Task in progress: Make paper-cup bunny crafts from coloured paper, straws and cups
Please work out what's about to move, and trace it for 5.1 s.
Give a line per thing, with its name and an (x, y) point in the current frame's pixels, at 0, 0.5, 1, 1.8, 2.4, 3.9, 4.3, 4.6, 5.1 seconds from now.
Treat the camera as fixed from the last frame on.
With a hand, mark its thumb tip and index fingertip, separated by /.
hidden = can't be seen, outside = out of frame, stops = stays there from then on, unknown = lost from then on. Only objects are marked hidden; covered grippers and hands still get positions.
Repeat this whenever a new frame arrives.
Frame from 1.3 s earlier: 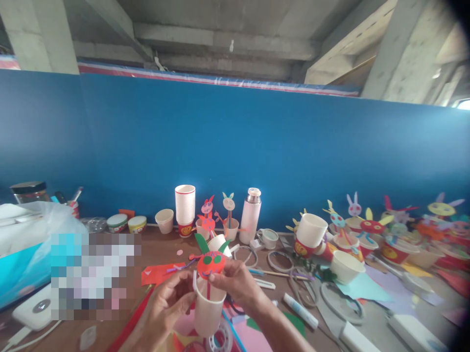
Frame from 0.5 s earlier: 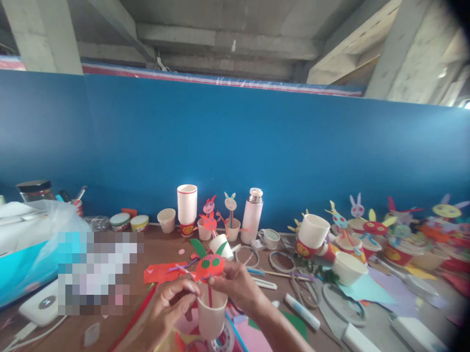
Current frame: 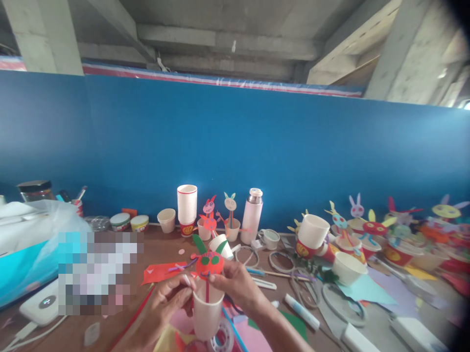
paper-cup bunny with red face and green ears: (207, 307) (198, 299) (204, 307) (193, 312) (195, 312) (195, 303) (195, 301) (190, 305) (187, 312)
left hand: (193, 286)/(195, 295) (181, 282)/(182, 289) (184, 298)/(183, 313) (176, 296)/(179, 306) (180, 289)/(185, 297) (186, 276)/(193, 274) (187, 273)/(194, 271) (191, 274)/(199, 269) (192, 287)/(194, 285)
right hand: (211, 278)/(203, 272) (222, 261)/(211, 267) (224, 261)/(219, 276) (213, 277)/(211, 279) (213, 279)/(209, 281) (210, 272)/(202, 272) (209, 271)/(202, 272) (207, 275)/(200, 274) (201, 279)/(195, 280)

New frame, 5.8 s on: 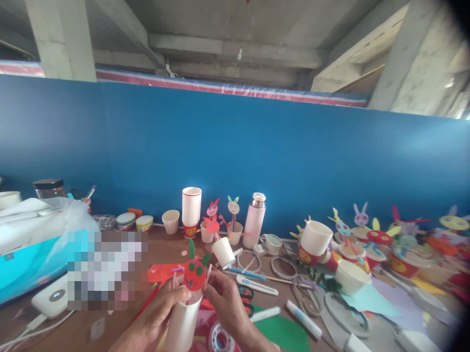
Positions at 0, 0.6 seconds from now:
left hand: (196, 288)/(203, 278) (195, 282)/(199, 266)

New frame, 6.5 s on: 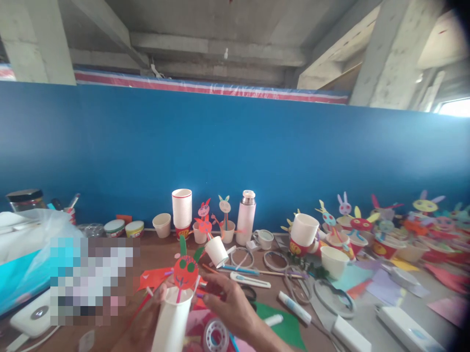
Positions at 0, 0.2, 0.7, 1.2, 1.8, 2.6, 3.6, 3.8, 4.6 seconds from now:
paper-cup bunny with red face and green ears: (175, 313) (177, 311) (182, 310) (198, 283) (185, 273) (167, 258) (170, 262) (174, 264) (176, 267)
clear tape roll: (216, 337) (216, 337) (216, 337) (216, 337) (216, 337) (216, 337) (211, 341) (217, 341) (245, 310)
left hand: (174, 283)/(188, 279) (174, 284)/(188, 271) (172, 282)/(189, 262) (194, 299)/(202, 273) (182, 281)/(189, 267) (165, 268)/(172, 257) (169, 272)/(177, 262) (169, 273)/(175, 259) (172, 275)/(178, 262)
right hand: (208, 297)/(202, 279) (181, 343)/(191, 288) (181, 342)/(182, 306) (196, 307)/(203, 274) (217, 280)/(217, 264) (229, 285)/(229, 287) outside/(204, 316) outside/(211, 337) outside

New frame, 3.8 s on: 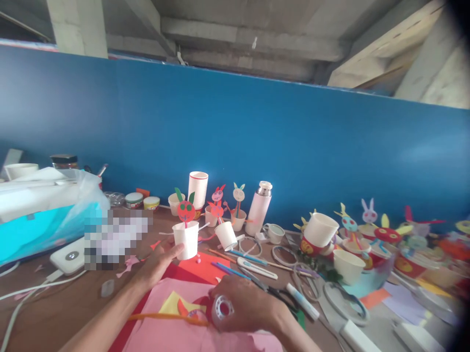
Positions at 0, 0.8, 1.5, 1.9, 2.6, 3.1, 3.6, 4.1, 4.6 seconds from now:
paper-cup bunny with red face and green ears: (186, 237) (188, 239) (184, 235) (181, 232) (176, 229) (178, 236) (177, 232) (185, 216) (180, 222)
clear tape roll: (222, 310) (249, 291) (249, 291) (249, 291) (249, 291) hidden hidden hidden hidden
pink paper sheet: (209, 340) (209, 340) (209, 340) (204, 329) (257, 275) (227, 319) (217, 319) (209, 307) hidden
long orange straw: (169, 317) (167, 317) (198, 263) stops
left hand: (181, 243)/(187, 232) (184, 245)/(190, 235) (181, 241)/(187, 231) (180, 238)/(186, 231) (176, 236)/(181, 228) (179, 246)/(184, 236) (178, 242)/(184, 233) (186, 221)/(187, 216) (182, 228)/(185, 220)
right hand: (218, 329)/(215, 307) (205, 322)/(209, 327) (221, 307)/(218, 307) (235, 295)/(232, 300) (266, 235)/(264, 240) (241, 297)/(243, 299) (228, 310)/(228, 308) (227, 312)/(225, 308) (224, 306)/(222, 306)

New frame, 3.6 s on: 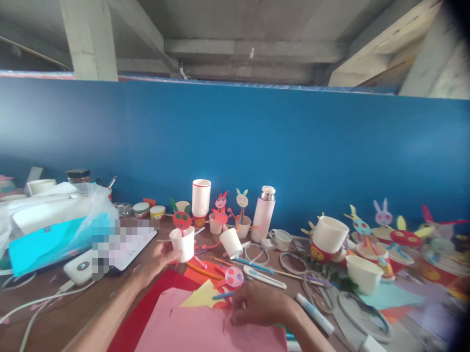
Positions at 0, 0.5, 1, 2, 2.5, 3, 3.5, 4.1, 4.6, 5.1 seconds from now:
paper-cup bunny with red face and green ears: (182, 241) (190, 224) (185, 230) (180, 231) stops
pink paper sheet: (224, 332) (215, 319) hidden hidden hidden hidden hidden hidden hidden hidden
left hand: (183, 251)/(189, 241) (191, 229)/(192, 224) (187, 236)/(190, 228) (181, 238)/(182, 229) (180, 239)/(182, 233) (180, 240)/(182, 234) unknown
right hand: (236, 323)/(235, 320) (234, 325)/(232, 320) (231, 319)/(229, 318) (233, 295)/(229, 291) (222, 247)/(218, 248) (187, 233)/(186, 230) (188, 229)/(188, 232) (190, 233)/(187, 227) (193, 233)/(188, 229) (229, 230)/(226, 232)

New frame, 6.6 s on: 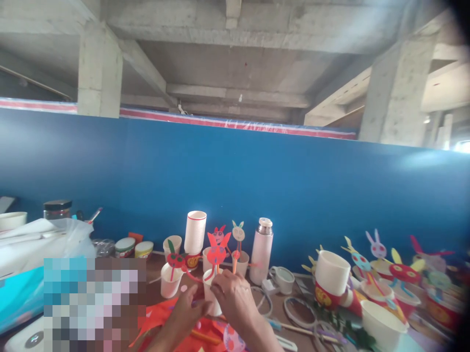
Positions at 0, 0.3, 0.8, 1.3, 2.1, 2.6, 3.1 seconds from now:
paper-cup bunny with red face and red ears: (212, 288) (211, 291) (212, 295) (212, 292) (233, 271) (235, 273) (232, 275)
left hand: (214, 300)/(217, 289) (214, 298)/(211, 295) (214, 294)/(210, 288) (213, 290)/(210, 284) (213, 293)/(209, 288) (209, 294)/(208, 296) (209, 295)/(207, 299)
right hand: (218, 284)/(216, 292) (213, 288)/(210, 297) (227, 270)/(220, 273) (233, 291)/(229, 287) (236, 273)/(234, 271) (239, 276)/(237, 266) (237, 279)/(235, 268)

